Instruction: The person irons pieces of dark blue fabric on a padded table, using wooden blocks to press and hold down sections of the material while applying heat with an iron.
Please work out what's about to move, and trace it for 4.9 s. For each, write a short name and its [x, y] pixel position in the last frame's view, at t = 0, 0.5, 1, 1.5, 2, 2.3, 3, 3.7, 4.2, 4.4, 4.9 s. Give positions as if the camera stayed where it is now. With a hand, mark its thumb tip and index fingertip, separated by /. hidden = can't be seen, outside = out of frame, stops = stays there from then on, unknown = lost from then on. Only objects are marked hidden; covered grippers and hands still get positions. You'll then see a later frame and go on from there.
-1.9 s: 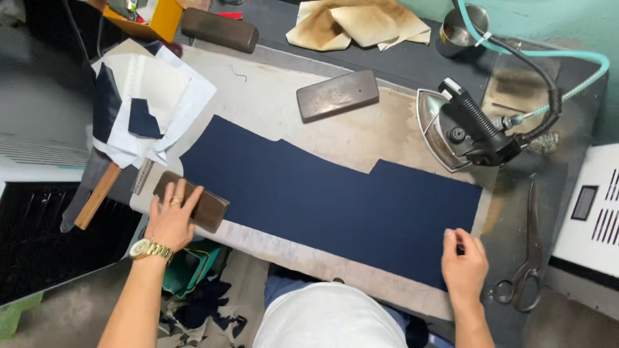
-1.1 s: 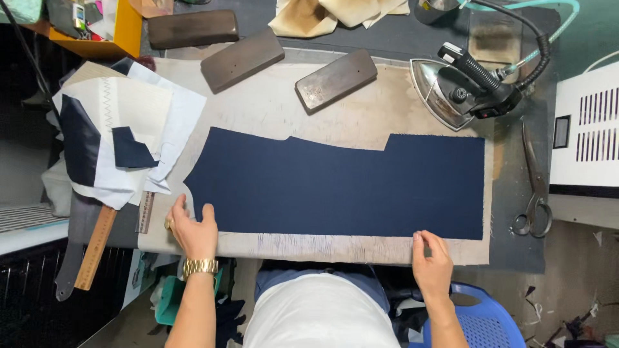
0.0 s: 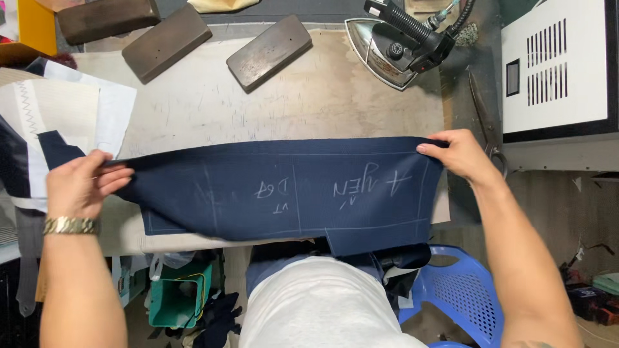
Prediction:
dark blue fabric panel: [285, 191] [292, 172] [290, 177] [274, 178] [278, 170] [280, 169] [255, 156] [243, 152] [234, 172] [237, 171] [242, 183]
left hand: [108, 152]/[112, 159] [244, 153]/[237, 131] [157, 156]/[151, 143] [203, 150]/[200, 135] [265, 195]/[256, 198] [251, 178]/[240, 168] [68, 228]/[63, 206] [212, 161]/[203, 140] [203, 195]/[193, 171] [227, 175]/[222, 161] [284, 130]/[281, 110]
right hand: [419, 148]/[422, 142] [372, 147]/[383, 132] [432, 95]/[437, 87] [404, 162]/[402, 158] [350, 211]/[365, 194] [365, 158]/[366, 156] [368, 212]/[378, 212] [315, 172]/[325, 153] [313, 228]/[316, 211] [325, 174]/[324, 166] [322, 163]/[322, 148]

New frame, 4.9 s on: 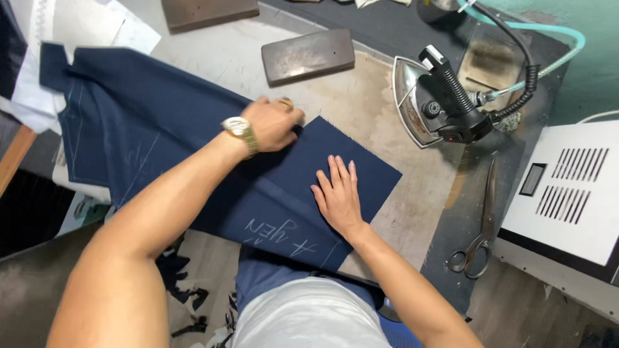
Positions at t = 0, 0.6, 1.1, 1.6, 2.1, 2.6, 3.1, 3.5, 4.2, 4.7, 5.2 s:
dark blue fabric panel: [232, 164] [225, 150] [205, 140] [207, 141] [204, 136] [206, 139] [192, 133] [203, 140] [203, 151] [239, 180] [247, 189]
brown rectangular pressing block: [308, 56] [308, 56] [308, 56] [308, 56] [308, 56] [308, 56] [322, 51] [271, 121] [269, 129] stops
left hand: [290, 136]/[295, 116] [226, 72]/[218, 64] [277, 136]/[292, 120] [286, 148]/[293, 126] [285, 146]/[294, 126] [284, 146]/[295, 125] [315, 79]/[315, 43] [273, 150]/[269, 124] [321, 172]/[318, 150] [339, 177]/[337, 157] [337, 175]/[336, 153]
right hand: [312, 186]/[319, 172] [346, 160]/[363, 147] [343, 190]/[341, 187] [287, 161]/[291, 150] [288, 161]/[291, 150] [284, 158]/[291, 146] [287, 161]/[293, 148] [285, 158]/[292, 146] [346, 203]/[348, 191] [375, 217]/[374, 206] [376, 223]/[374, 210]

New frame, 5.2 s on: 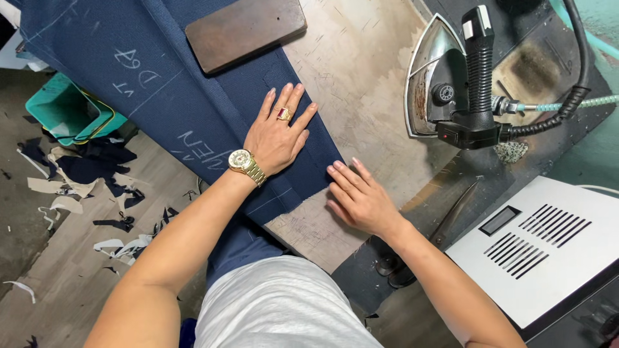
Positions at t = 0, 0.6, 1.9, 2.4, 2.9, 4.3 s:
dark blue fabric panel: [184, 87] [184, 86] [167, 69] [168, 38] stops
steam iron with black handle: [453, 85] [453, 85] [453, 85] [453, 85] [453, 85] [366, 158]
left hand: [308, 129]/[317, 103] [303, 155]/[312, 134] [282, 103]/[290, 88] unknown
right hand: [325, 198]/[329, 183] [336, 198]/[340, 182] [339, 194]/[346, 185] [346, 181]/[350, 180] [348, 186]/[353, 186] [353, 153]/[382, 154]

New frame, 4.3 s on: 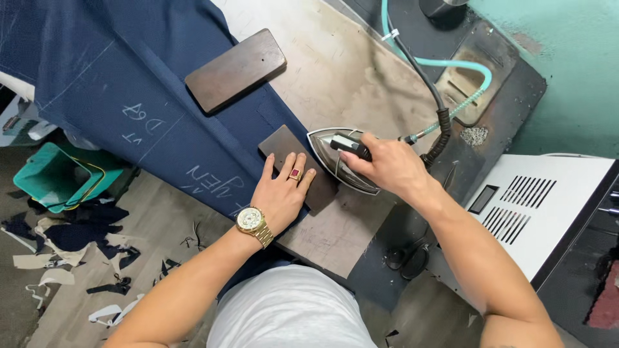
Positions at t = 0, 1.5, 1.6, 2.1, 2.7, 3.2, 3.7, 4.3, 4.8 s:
brown rectangular pressing block: [298, 168] [297, 170] [299, 173] [298, 168] [298, 168] [307, 171] [307, 173] [329, 151] [323, 147]
brown rectangular pressing block: [235, 71] [235, 71] [235, 71] [239, 67] [273, 104] [272, 107] [272, 107] [281, 101] [290, 96]
steam iron with black handle: [356, 159] [310, 118] [310, 120] [309, 118] [340, 147] [341, 143] [357, 160] [417, 143] [414, 149]
left hand: [305, 190]/[312, 169] [303, 191]/[310, 166] [297, 171]/[301, 151] [238, 105]/[232, 68] [267, 128]/[264, 105] [291, 186]/[300, 166] [277, 174]/[309, 152] [286, 133]/[303, 112] [272, 131]/[271, 101]
right hand: [345, 154]/[369, 152] [288, 101]/[316, 105] [288, 102]/[317, 106] [288, 100]/[317, 106] [324, 138]/[349, 143] [324, 137]/[348, 141] [342, 155]/[364, 159] [412, 147]/[429, 129] [326, 182]/[341, 167]

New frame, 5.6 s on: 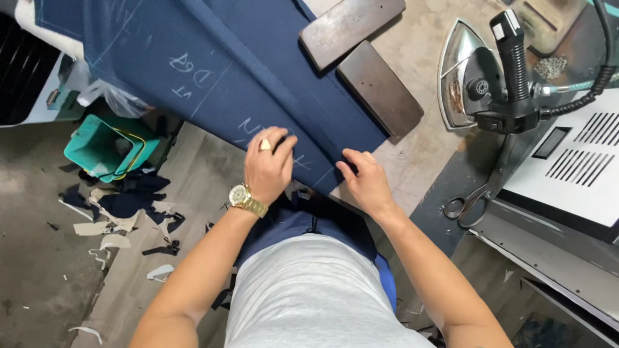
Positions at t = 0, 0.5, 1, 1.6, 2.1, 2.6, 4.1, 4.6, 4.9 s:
dark blue fabric panel: [227, 63] [223, 56] [220, 59] [227, 55] [230, 52] [220, 49] [222, 48] [217, 53] [222, 34]
steam iron with black handle: [486, 80] [486, 80] [490, 82] [455, 179] [376, 195] [341, 162] [412, 198] [365, 183] [346, 168]
left hand: [291, 147]/[298, 139] [322, 160]/[328, 150] [316, 176]/[339, 163] [318, 178]/[340, 165] [310, 189]/[317, 183] [271, 161]/[275, 154] [317, 199]/[327, 192] [312, 194]/[318, 189] [243, 132]/[235, 112]
right hand: [338, 163]/[342, 151] [344, 172]/[349, 168] [495, 120]/[513, 86] [473, 169]/[480, 181] [365, 200]/[386, 190] [318, 162]/[347, 158] [400, 197]/[417, 197] [348, 188]/[374, 183] [325, 168]/[352, 165]

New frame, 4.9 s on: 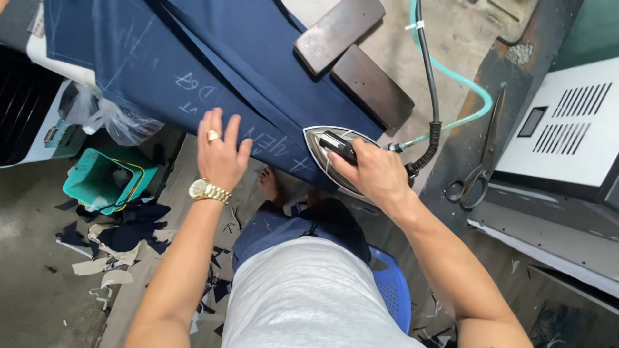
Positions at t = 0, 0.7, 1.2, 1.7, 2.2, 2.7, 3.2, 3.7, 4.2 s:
brown rectangular pressing block: [339, 30] [339, 30] [339, 30] [339, 30] [339, 30] [339, 30] [354, 23] [312, 10] [264, 103]
steam iron with black handle: [348, 159] [265, 106] [301, 129] [294, 116] [267, 101] [275, 92] [311, 122] [354, 151] [357, 145]
left hand: [248, 137]/[239, 119] [220, 136]/[202, 115] [219, 126]/[201, 107] [229, 136]/[204, 114] [220, 136]/[196, 117] [183, 52]/[176, 30] [345, 61]/[355, 11] [294, 43]/outside [244, 113]/[277, 94]
right hand: [330, 158]/[354, 154] [233, 85]/[270, 90] [278, 117]/[311, 120] [267, 99]/[299, 101] [236, 82]/[271, 80] [240, 79]/[275, 87] [284, 127]/[315, 127] [331, 158]/[360, 160] [333, 148]/[360, 155]

